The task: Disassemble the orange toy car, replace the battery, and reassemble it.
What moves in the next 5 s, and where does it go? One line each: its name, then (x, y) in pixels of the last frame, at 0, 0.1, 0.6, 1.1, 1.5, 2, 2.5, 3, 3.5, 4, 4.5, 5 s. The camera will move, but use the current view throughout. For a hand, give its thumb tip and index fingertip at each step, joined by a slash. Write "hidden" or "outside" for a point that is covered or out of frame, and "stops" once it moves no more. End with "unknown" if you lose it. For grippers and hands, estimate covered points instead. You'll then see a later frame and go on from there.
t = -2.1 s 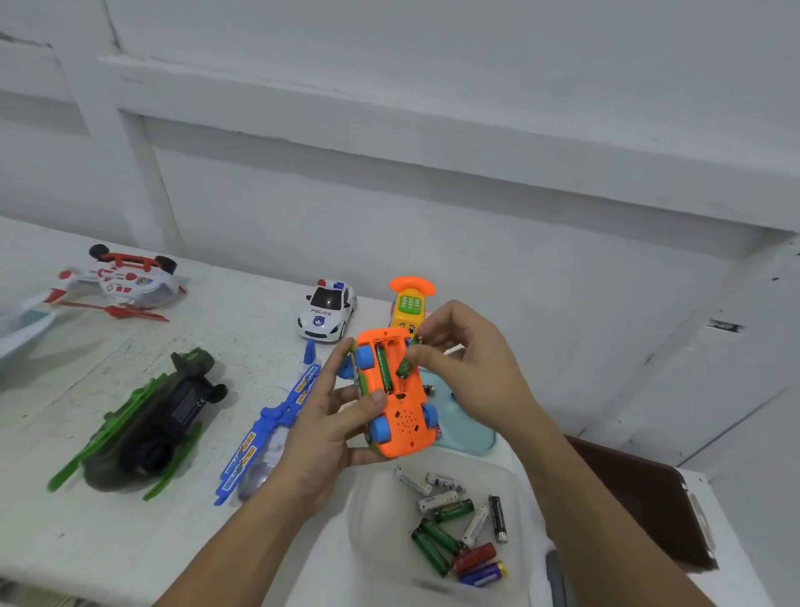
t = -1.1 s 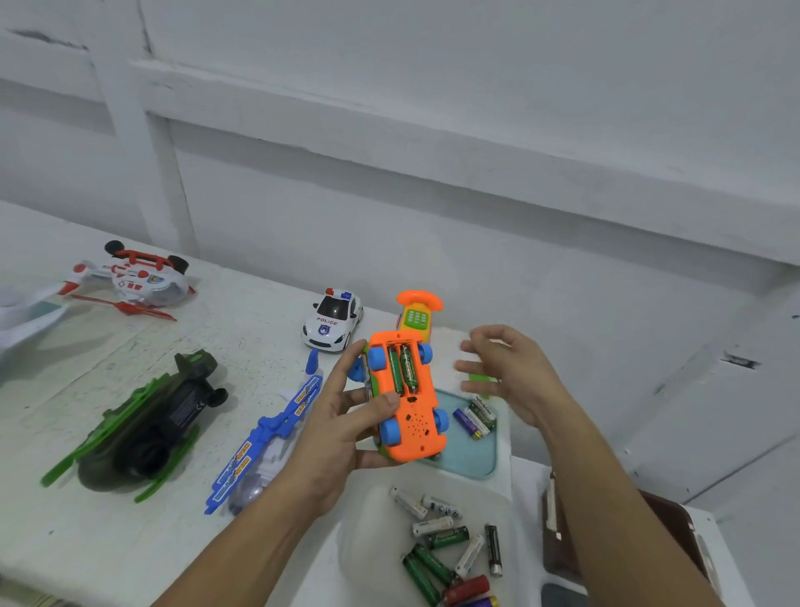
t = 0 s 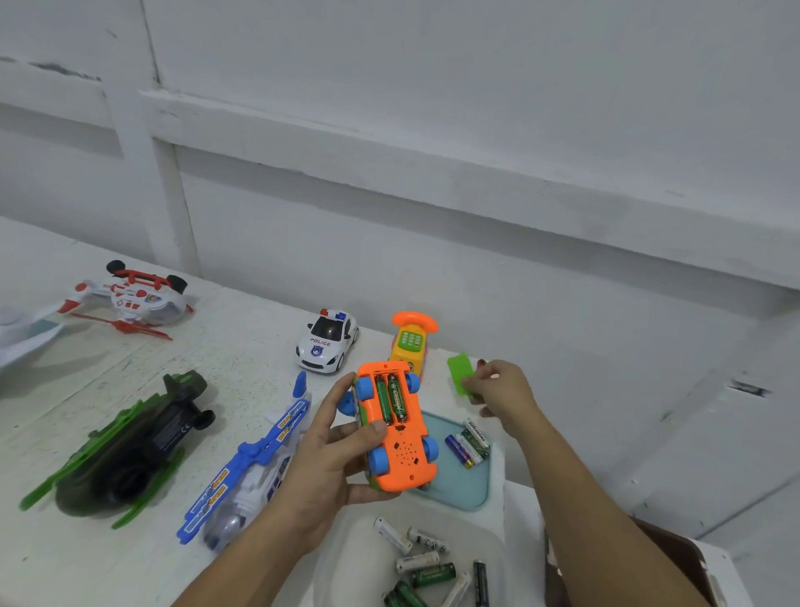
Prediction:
orange and green toy car: (394, 426) (397, 425) (406, 429) (405, 430) (410, 425) (430, 430) (453, 432) (450, 421) (438, 405) (424, 393) (419, 391) (429, 394)
green battery cover: (460, 372) (466, 362) (424, 404) (419, 403) (425, 400) (436, 402) (447, 398) (448, 391) (437, 377) (421, 370) (416, 366) (426, 367)
red-handled screwdriver: hidden hidden (483, 367) (483, 367) (483, 367) (483, 367) hidden hidden hidden (488, 371) (480, 359) (500, 310)
left hand: (386, 431)/(366, 375) (388, 430)/(368, 374) (401, 434)/(381, 371) (406, 444)/(381, 369) (413, 441)/(388, 368) (439, 443)/(405, 372) (453, 436)/(427, 380) (443, 417)/(429, 377) (434, 394)/(421, 361) (416, 389)/(407, 361) (415, 384)/(404, 359) (424, 385)/(414, 360)
right hand: (463, 382)/(477, 382) (465, 371)/(475, 368) (426, 410)/(436, 397) (418, 408)/(432, 395) (424, 403)/(437, 393) (434, 402)/(453, 399) (445, 402)/(469, 393) (448, 391)/(466, 383) (437, 375)/(457, 369) (487, 365)/(488, 368) (488, 366)/(491, 333) (489, 314)/(481, 312)

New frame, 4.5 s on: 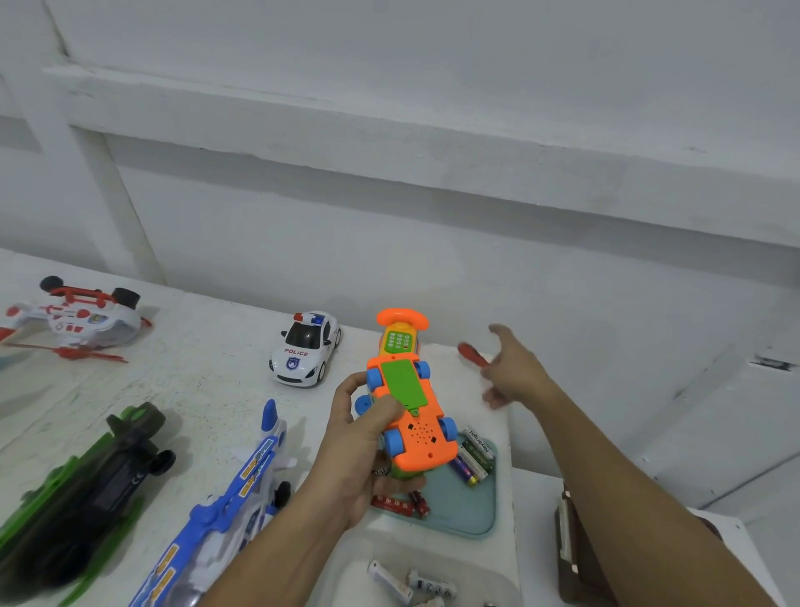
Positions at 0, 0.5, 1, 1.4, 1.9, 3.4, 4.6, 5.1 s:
orange and green toy car: (409, 414) (420, 419) (421, 427) (425, 432) (431, 440) (437, 454) (460, 466) (462, 465)
green battery cover: (404, 384) (415, 387) (415, 395) (419, 397) (425, 406) (430, 417) (456, 426) (455, 426)
red-handled screwdriver: (478, 358) (499, 318) (500, 340) (504, 343) (469, 355) (490, 407) (524, 426) (550, 417)
left hand: (403, 407)/(388, 376) (413, 411)/(400, 378) (412, 419)/(401, 387) (415, 423)/(400, 385) (420, 432)/(407, 393) (428, 448)/(408, 404) (454, 459)/(430, 413) (456, 456)/(430, 413)
right hand: (487, 366)/(489, 327) (485, 323)/(476, 322) (489, 349)/(481, 341) (489, 356)/(485, 344) (451, 374)/(488, 278) (480, 362)/(507, 344) (495, 371)/(555, 350) (533, 360)/(593, 356)

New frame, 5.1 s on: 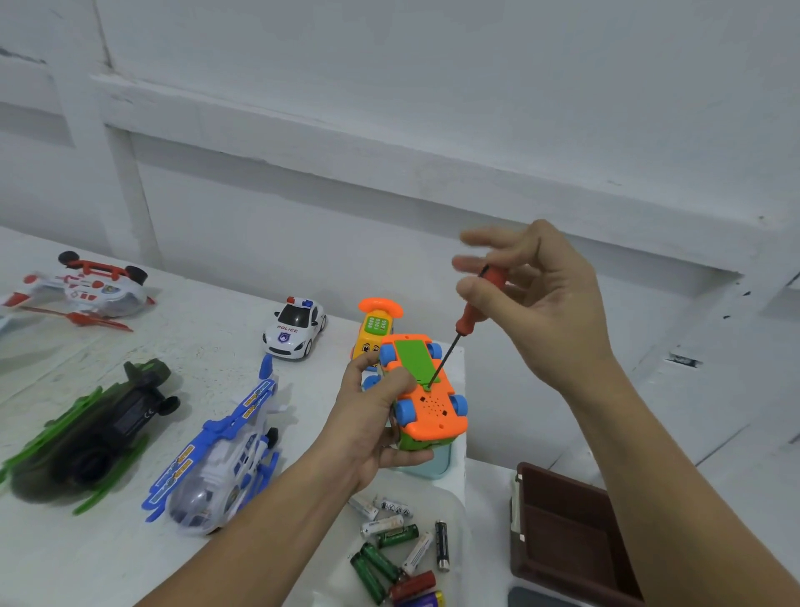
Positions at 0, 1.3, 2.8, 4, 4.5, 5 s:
orange and green toy car: (420, 390) (424, 380) (411, 367) (405, 365) (386, 354) (383, 356)
green battery cover: (416, 362) (421, 353) (409, 342) (403, 340) (382, 331) (380, 335)
red-handled screwdriver: (470, 317) (455, 298) (441, 290) (440, 284) (468, 344) (442, 386)
left hand: (416, 382)/(398, 354) (420, 372)/(402, 345) (408, 358)/(393, 335) (403, 356)/(386, 332) (382, 347)/(368, 326) (378, 351)/(366, 328)
right hand: (463, 286)/(493, 274) (460, 274)/(471, 258) (441, 276)/(458, 249) (427, 276)/(440, 242) (481, 342)/(499, 334) (450, 396)/(447, 384)

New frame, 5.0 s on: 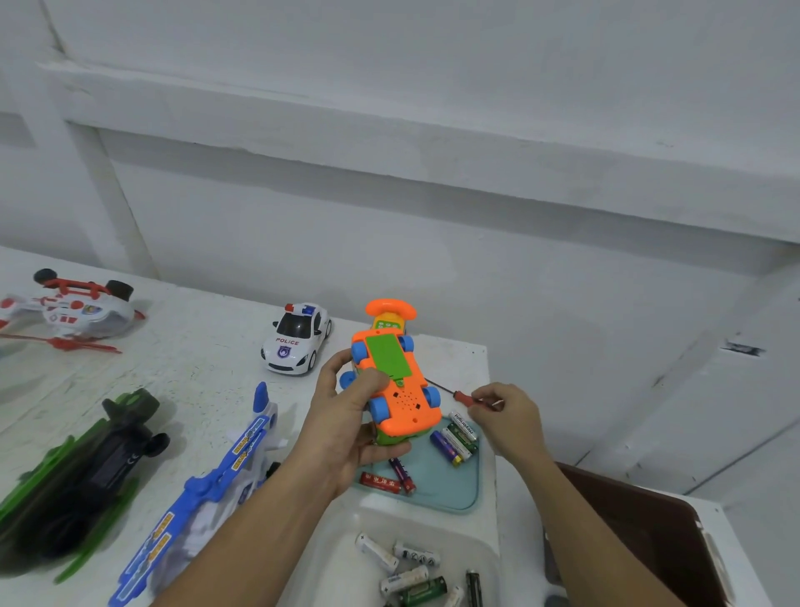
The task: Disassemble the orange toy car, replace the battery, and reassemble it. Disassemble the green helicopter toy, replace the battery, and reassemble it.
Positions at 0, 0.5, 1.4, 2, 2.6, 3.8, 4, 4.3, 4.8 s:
orange and green toy car: (394, 383) (400, 386) (407, 360) (326, 285) (190, 267) (213, 319) stops
green battery cover: (389, 357) (396, 360) (417, 335) hidden hidden hidden hidden hidden hidden
green toy helicopter: (68, 488) (68, 488) (68, 488) (68, 488) (68, 488) (68, 488) (68, 488) (68, 488) (96, 485)
left hand: (388, 376)/(372, 350) (393, 381)/(378, 352) (389, 337)/(385, 310) (285, 283)/(238, 226) (143, 236)/(151, 231) (174, 301)/(172, 297) (142, 339)/(145, 333) (70, 419)/(85, 404) (43, 461)/(86, 426)
right hand: (474, 409)/(471, 396) (482, 410)/(482, 395) (416, 356)/(417, 340) (338, 305)/(346, 264) (173, 251)/(179, 237) (189, 304)/(213, 319) (136, 337)/(178, 344) (130, 384)/(160, 377) (109, 433)/(110, 428)

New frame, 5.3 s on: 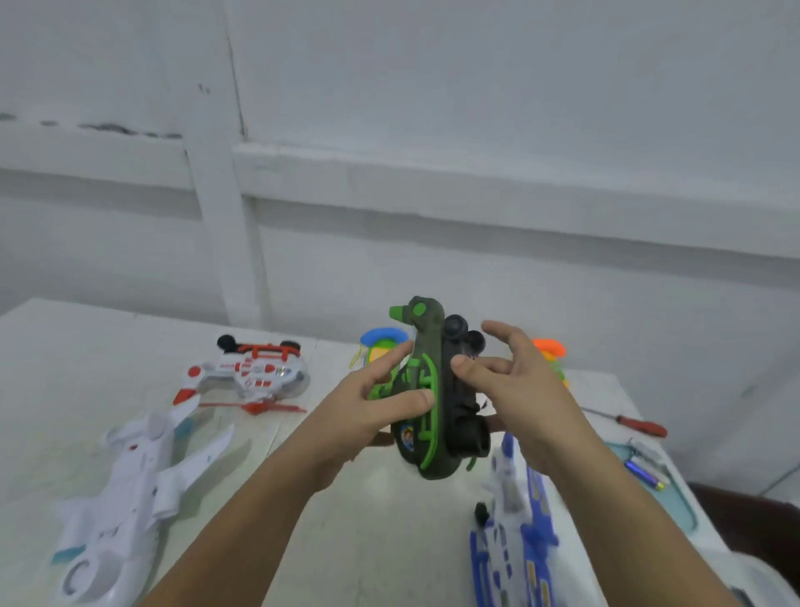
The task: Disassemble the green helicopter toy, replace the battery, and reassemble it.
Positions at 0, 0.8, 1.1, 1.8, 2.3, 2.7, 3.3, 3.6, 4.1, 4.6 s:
red-handled screwdriver: (631, 423) (631, 423) (631, 423) (631, 423) (658, 398) outside outside outside outside (797, 328)
green toy helicopter: (432, 393) (711, 347) (735, 366) (681, 408) (686, 424) (713, 434) (726, 436) (736, 438) (784, 444) (784, 450)
black helicopter battery cover: hidden (720, 317) (741, 336) (670, 378) (677, 396) (710, 411) (721, 412) (733, 415) (771, 421) (773, 424)
left hand: (432, 399)/(423, 338) (710, 333)/(680, 290) (714, 352)/(705, 319) (667, 399)/(656, 363) (677, 417)/(651, 374) (699, 431)/(672, 378) (704, 429)/(690, 383) (713, 429)/(692, 375) (783, 440)/(731, 382) (780, 443)/(723, 383)
right hand: (452, 357)/(475, 320) (711, 331)/(725, 275) (739, 346)/(734, 293) (654, 399)/(646, 388) (680, 396)/(689, 396) outside outside outside outside outside

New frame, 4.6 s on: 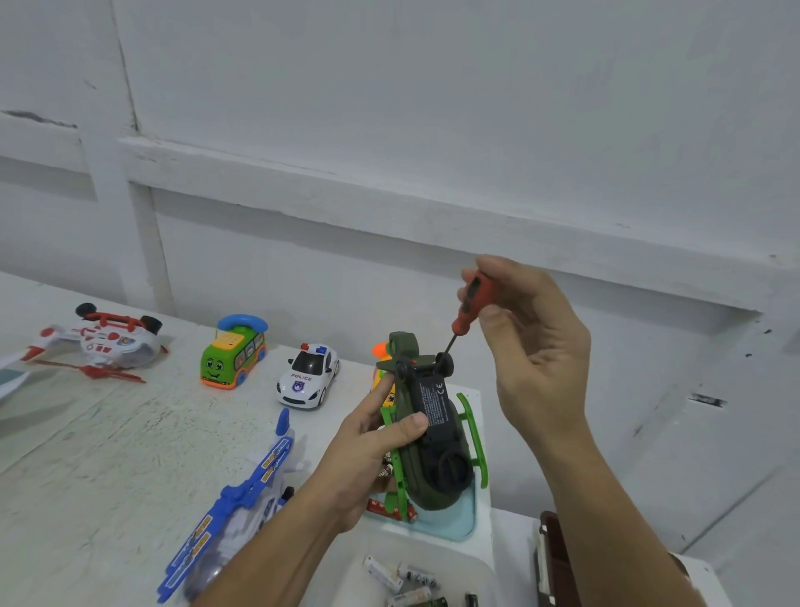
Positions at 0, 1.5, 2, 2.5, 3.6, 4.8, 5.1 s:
red-handled screwdriver: (469, 313) (494, 302) (496, 296) (485, 304) (504, 303) (479, 345) (487, 381)
green toy helicopter: (430, 426) (434, 419) (434, 418) (434, 430) (416, 412) (372, 413) (368, 443)
black helicopter battery cover: (432, 402) (437, 402) (434, 396) (435, 406) (420, 387) (398, 458) (388, 510)
left hand: (439, 421)/(414, 364) (428, 417)/(402, 359) (426, 412)/(409, 355) (423, 416)/(411, 366) (409, 400)/(405, 346) (368, 396)/(370, 347) (367, 432)/(364, 382)
right hand: (483, 303)/(481, 266) (459, 317)/(496, 257) (476, 311)/(503, 245) (476, 328)/(504, 254) (462, 323)/(525, 251) (437, 385)/(497, 268) (425, 400)/(522, 335)

